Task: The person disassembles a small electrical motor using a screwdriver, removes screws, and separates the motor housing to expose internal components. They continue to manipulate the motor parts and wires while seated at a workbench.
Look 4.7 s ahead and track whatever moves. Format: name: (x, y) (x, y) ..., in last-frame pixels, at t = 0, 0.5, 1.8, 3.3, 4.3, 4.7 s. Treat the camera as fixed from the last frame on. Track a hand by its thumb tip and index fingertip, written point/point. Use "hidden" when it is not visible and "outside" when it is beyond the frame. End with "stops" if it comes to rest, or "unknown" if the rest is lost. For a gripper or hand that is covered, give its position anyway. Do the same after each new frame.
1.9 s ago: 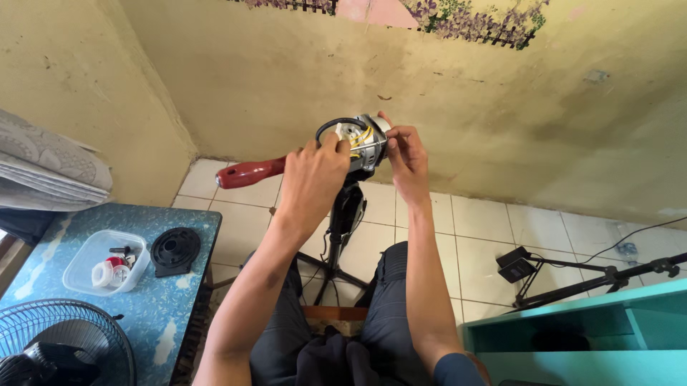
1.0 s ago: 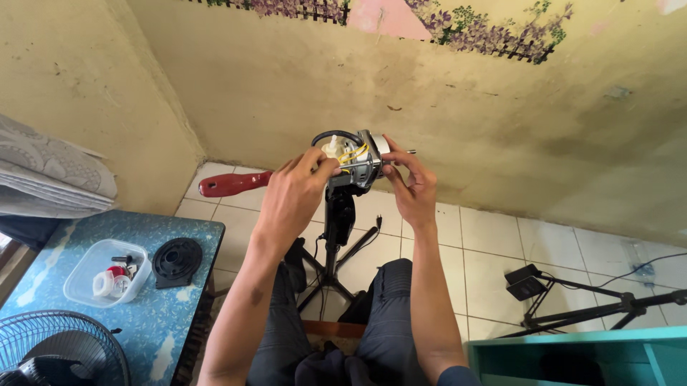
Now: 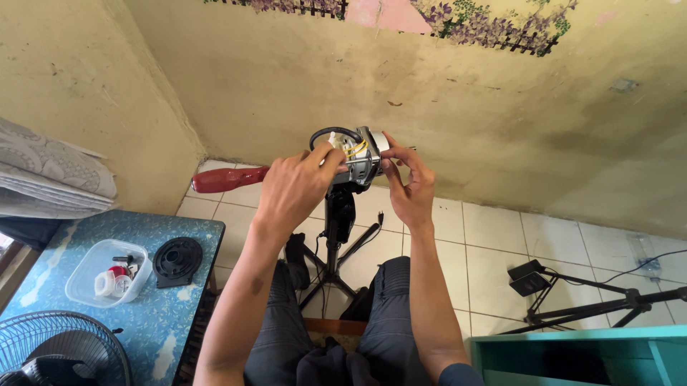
red-handled screwdriver: (251, 176) (252, 178) (253, 172) (275, 184) (250, 209) (255, 207)
left hand: (343, 169)/(332, 156) (347, 167)/(341, 159) (347, 160)/(344, 154) (344, 167)/(349, 155) (319, 188)/(327, 172) (328, 185)/(333, 174)
right hand: (381, 161)/(383, 155) (380, 160)/(381, 156) (384, 160)/(384, 154) (392, 164)/(392, 156) (352, 180)/(351, 172) (357, 177)/(356, 172)

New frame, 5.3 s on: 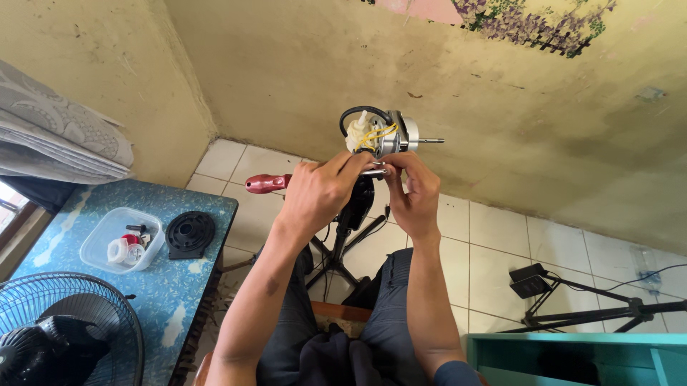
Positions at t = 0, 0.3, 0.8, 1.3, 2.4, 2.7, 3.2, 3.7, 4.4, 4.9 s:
red-handled screwdriver: (280, 182) (281, 183) (285, 183) (287, 183) (289, 181) (289, 181) (272, 195) (236, 186) (170, 309) (180, 322)
small silver screw: (378, 163) (379, 163) (379, 162) (381, 160) (385, 158) (383, 159) (365, 161) (262, 180) (160, 230) (143, 252)
left hand: (350, 172)/(364, 156) (354, 169)/(363, 157) (360, 169)/(366, 156) (362, 168)/(368, 156) (365, 164)/(370, 155) (365, 165)/(370, 154) (352, 171)/(350, 161) (260, 185)/(251, 178) (124, 252)/(142, 239) (118, 275)/(130, 268)
right hand: (382, 165)/(383, 161) (382, 170)/(387, 161) (383, 170)/(385, 158) (380, 173)/(388, 157) (390, 167)/(393, 151) (410, 164)/(386, 167) (367, 164)/(370, 159) (262, 175)/(267, 172) (163, 232)/(166, 227) (144, 254)/(147, 252)

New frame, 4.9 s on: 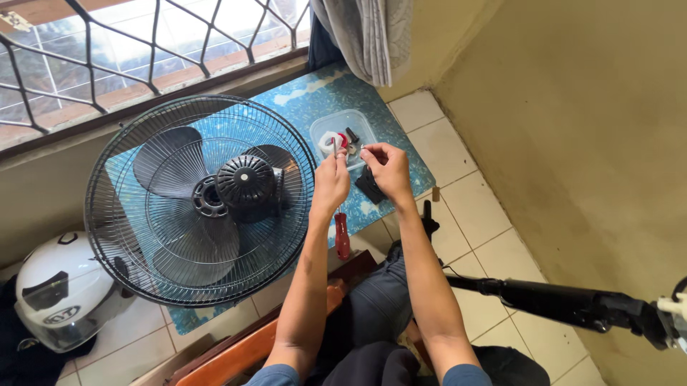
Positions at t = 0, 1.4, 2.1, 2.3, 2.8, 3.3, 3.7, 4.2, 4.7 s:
red-handled screwdriver: (341, 225) (482, 263) outside outside (669, 374) (610, 332) (618, 296) (613, 269) (617, 270)
left hand: (340, 152)/(345, 151) (530, 197)/(546, 193) outside outside outside/(681, 359) (611, 348)/(639, 338) (597, 289)/(618, 292) (599, 268)/(613, 265) (602, 266)/(616, 264)
right hand: (363, 151)/(363, 150) (524, 225)/(538, 213) (683, 379)/(661, 367) outside (686, 383)/(669, 356) (659, 358)/(653, 346) (668, 359)/(674, 352) (664, 339)/(683, 335) (668, 340)/(683, 335)

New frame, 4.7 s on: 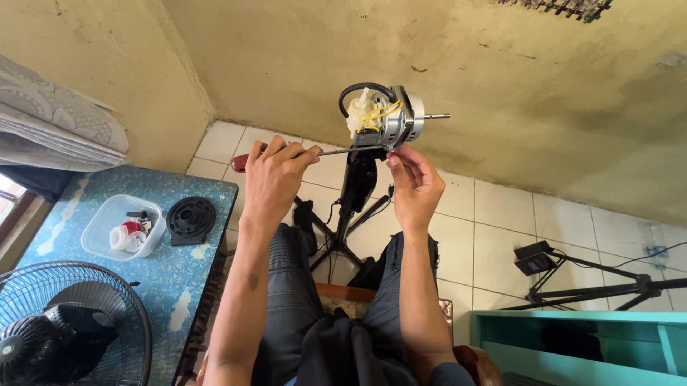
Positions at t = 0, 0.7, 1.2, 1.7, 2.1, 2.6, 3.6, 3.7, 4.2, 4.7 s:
red-handled screwdriver: (320, 153) (324, 153) (325, 148) (312, 148) (327, 147) (317, 145) (259, 143) (260, 144) (258, 156) (258, 154)
left hand: (309, 160)/(316, 151) (320, 157)/(317, 155) (324, 150)/(313, 150) (326, 154)/(312, 146) (323, 149)/(321, 150) (324, 151)/(317, 144) (336, 150)/(324, 144) (337, 150)/(323, 144) (343, 165)/(327, 149) (340, 152)/(324, 152)
right hand: (394, 159)/(400, 147) (392, 160)/(396, 150) (392, 161)/(396, 156) (392, 161)/(396, 155) (392, 161)/(396, 155) (395, 162)/(398, 154) (405, 152)/(399, 149) stops

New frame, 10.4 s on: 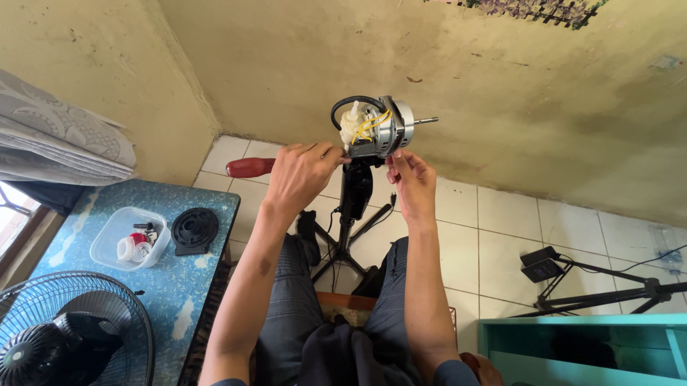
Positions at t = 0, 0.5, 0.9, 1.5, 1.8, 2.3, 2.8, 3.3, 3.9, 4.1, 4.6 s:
red-handled screwdriver: (264, 166) (266, 170) (266, 169) (267, 168) (266, 170) (284, 191) (315, 203) (354, 158) (347, 159) (343, 162) (309, 189)
small silver screw: (381, 155) (381, 154) (380, 155) (379, 152) (379, 152) (379, 152) (379, 153) (380, 153) (378, 152) (376, 153) (355, 173)
left hand: (345, 159)/(330, 160) (350, 162)/(335, 158) (351, 164)/(335, 156) (349, 159)/(334, 161) (348, 158)/(334, 158) (356, 173)/(353, 167) (371, 157)/(365, 148) (373, 153)/(364, 150) (373, 150)/(369, 151) (369, 153)/(365, 152) (346, 178)/(343, 171)
right hand: (398, 153)/(390, 155) (398, 153)/(391, 154) (398, 154)/(392, 154) (401, 162)/(396, 161) (402, 157)/(397, 153) (400, 157)/(396, 155) (397, 157)/(394, 154) (396, 158)/(394, 156) (395, 158)/(393, 155) (396, 158)/(394, 154) (366, 172)/(366, 164)

